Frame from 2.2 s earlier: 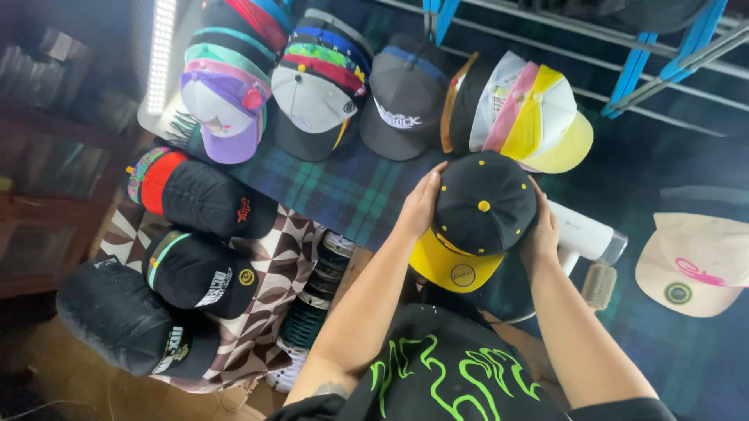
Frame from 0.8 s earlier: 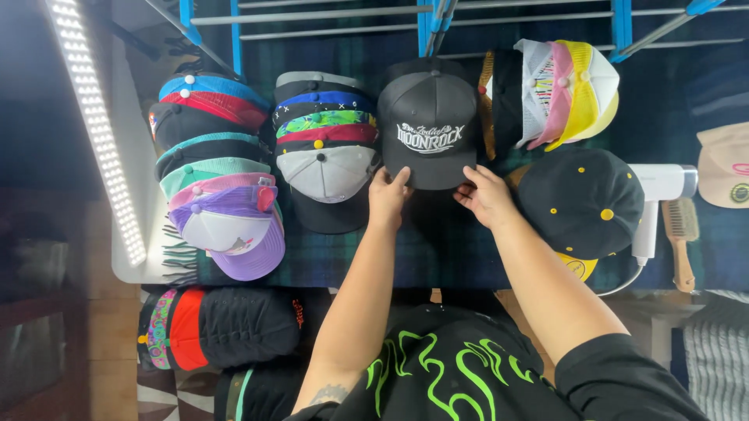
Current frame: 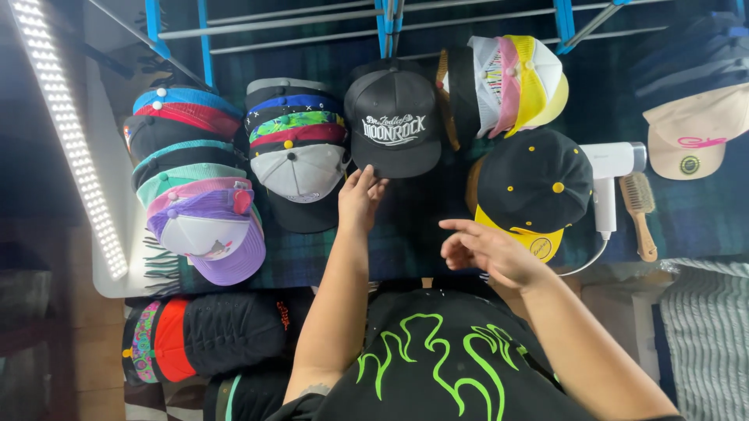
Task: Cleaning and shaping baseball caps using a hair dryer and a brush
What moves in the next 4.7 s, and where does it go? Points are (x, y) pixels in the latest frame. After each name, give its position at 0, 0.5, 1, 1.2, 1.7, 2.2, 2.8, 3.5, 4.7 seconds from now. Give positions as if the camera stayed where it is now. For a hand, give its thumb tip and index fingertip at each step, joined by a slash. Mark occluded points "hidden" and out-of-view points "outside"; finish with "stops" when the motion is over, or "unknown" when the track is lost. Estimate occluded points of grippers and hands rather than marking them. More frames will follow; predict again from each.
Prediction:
black cap with yellow brim: (532, 193) (532, 193) (532, 193) (539, 202) (537, 201) (536, 202) (528, 195) (532, 217) (537, 200)
dark gray cap with white lettering: (393, 122) (398, 138) stops
wooden brush: (639, 212) (639, 212) (639, 212) (642, 209) (631, 214) (630, 179) (531, 214) (474, 190) (587, 277)
left hand: (371, 167)/(369, 169) (387, 188)/(382, 186) (471, 220)/(460, 215) (520, 247)/(485, 239) (521, 250)/(490, 246) (515, 236)/(483, 231) (499, 250)/(484, 249) (498, 250)/(492, 250) (507, 249)/(490, 240)
right hand: (465, 236)/(446, 221) (632, 209)/(623, 200) (598, 228)/(590, 212) (647, 199)/(658, 178) (639, 230)/(641, 217) (669, 204)/(659, 174) (600, 193)/(552, 195) (488, 142)/(501, 146) (596, 298)/(598, 274)

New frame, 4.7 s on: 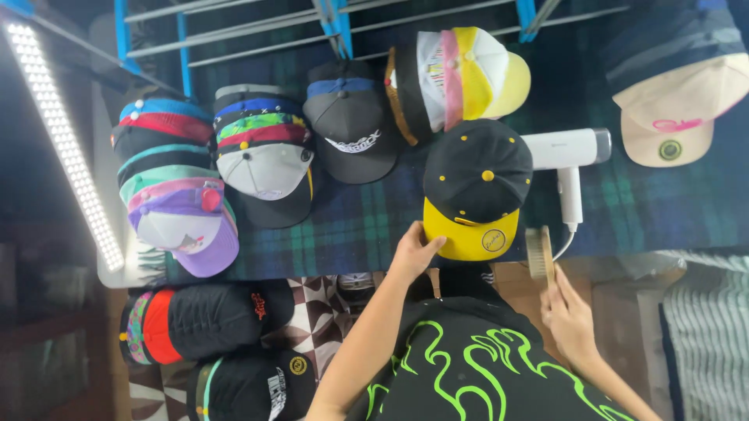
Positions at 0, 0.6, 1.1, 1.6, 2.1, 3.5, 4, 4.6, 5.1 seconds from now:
wooden brush: (544, 269) (503, 309) (532, 187) (496, 281) (495, 280) (524, 268) (576, 154) (510, 179) (499, 149)
left hand: (446, 238)/(435, 230) (446, 230)/(429, 225) (447, 236)/(441, 226) (428, 225)/(443, 223) (406, 225)/(446, 230) (436, 227)/(436, 231) (440, 223)/(442, 227) (441, 227)/(441, 228) (443, 229)/(441, 227)
right hand: (545, 290)/(550, 265) (518, 319)/(518, 298) (527, 208)/(536, 190) (503, 302)/(497, 285) (507, 296)/(496, 282) (528, 287)/(540, 269) (569, 187)/(585, 161) (530, 207)/(517, 202) (532, 175)/(528, 179)

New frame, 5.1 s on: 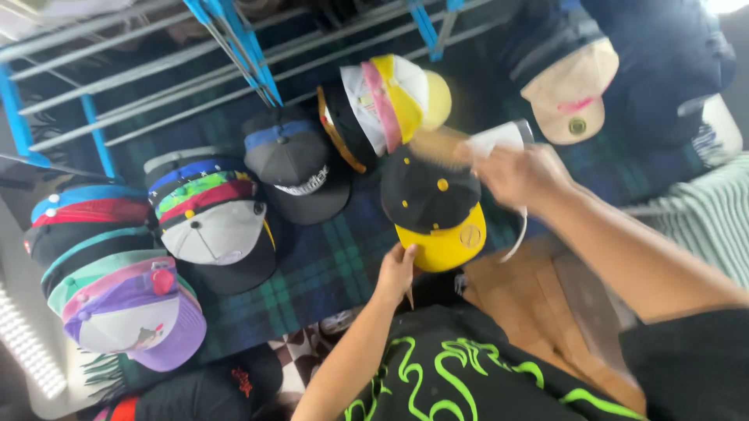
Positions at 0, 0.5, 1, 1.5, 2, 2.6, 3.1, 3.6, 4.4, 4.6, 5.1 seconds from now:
black cap with yellow brim: (433, 203) (433, 205) (440, 213) (434, 194) (432, 195) (426, 197) (420, 201) (420, 201) (416, 196) (414, 198) (420, 199)
wooden brush: (451, 151) (409, 195) (382, 214) (473, 134) (487, 174) (498, 193) (508, 204) (455, 274) (405, 244) (462, 239) (514, 186)
left hand: (417, 238)/(413, 237) (414, 240)/(416, 245) (413, 246)/(418, 250) (413, 244)/(417, 251) (426, 238)/(411, 235) (416, 241)/(406, 241) (417, 241)/(411, 242) (394, 251)/(403, 244) (395, 253)/(399, 246) (394, 256)/(398, 248) (401, 251)/(403, 245)
right hand: (485, 167)/(483, 172) (433, 189)/(421, 193) (379, 200)/(382, 195) (495, 152)/(488, 141) (499, 191)/(493, 176) (512, 226)/(502, 212) (522, 223)/(514, 216) (475, 274)/(455, 278) (428, 269)/(413, 260) (487, 250)/(465, 246) (532, 211)/(530, 203)

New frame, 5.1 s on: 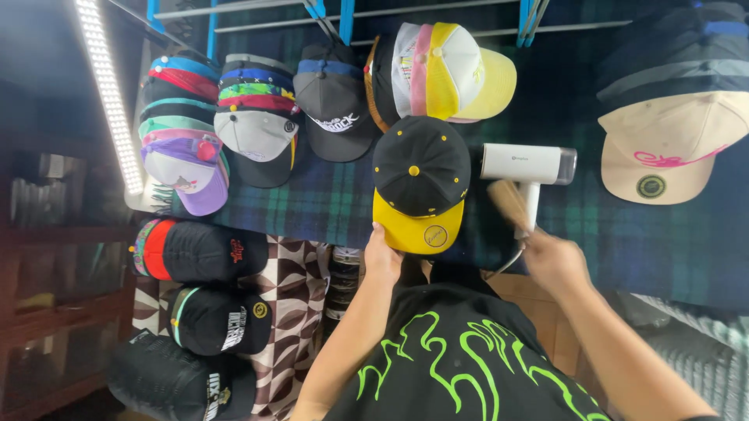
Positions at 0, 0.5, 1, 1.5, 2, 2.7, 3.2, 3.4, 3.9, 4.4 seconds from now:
wooden brush: (517, 215) (577, 218) (582, 214) (572, 232) stops
white hair dryer: (528, 167) (528, 167) (528, 167) (541, 156) (533, 169) (528, 129) (493, 143) (465, 86) (406, 87) (335, 104)
left hand: (375, 219)/(385, 217) (389, 219)/(385, 220) (394, 219)/(385, 222) (393, 222)/(385, 223) (393, 222)/(386, 224) (392, 221)/(389, 224) (386, 221)/(387, 217) (383, 220)/(384, 214) (373, 223)/(383, 215) (373, 242)/(380, 210)
right hand: (524, 248)/(528, 240) (572, 235)/(573, 230) (558, 232)/(582, 204) (531, 215)/(552, 176) (523, 223)/(554, 187) (528, 188)/(552, 142) (501, 212)/(518, 166) (484, 162)/(485, 105) (440, 144)/(418, 96) (355, 125)/(336, 106)

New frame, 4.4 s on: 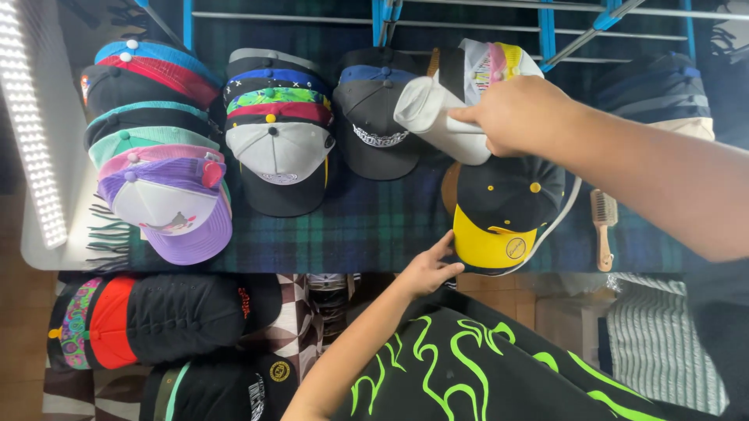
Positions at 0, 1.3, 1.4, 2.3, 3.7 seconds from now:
black cap with yellow brim: (504, 212) (507, 200) (504, 198) (490, 199) (485, 196)
white hair dryer: (442, 120) (569, 89) (582, 101) (611, 161) (624, 234)
left hand: (461, 266)/(448, 231) (473, 248)/(459, 226) (470, 241)/(455, 219) (464, 228)/(447, 212) (455, 239)/(443, 227)
right hand: (493, 144)/(452, 123) (623, 116)/(602, 76) (624, 138)/(615, 98) (608, 212)/(613, 192) (613, 288)/(618, 293)

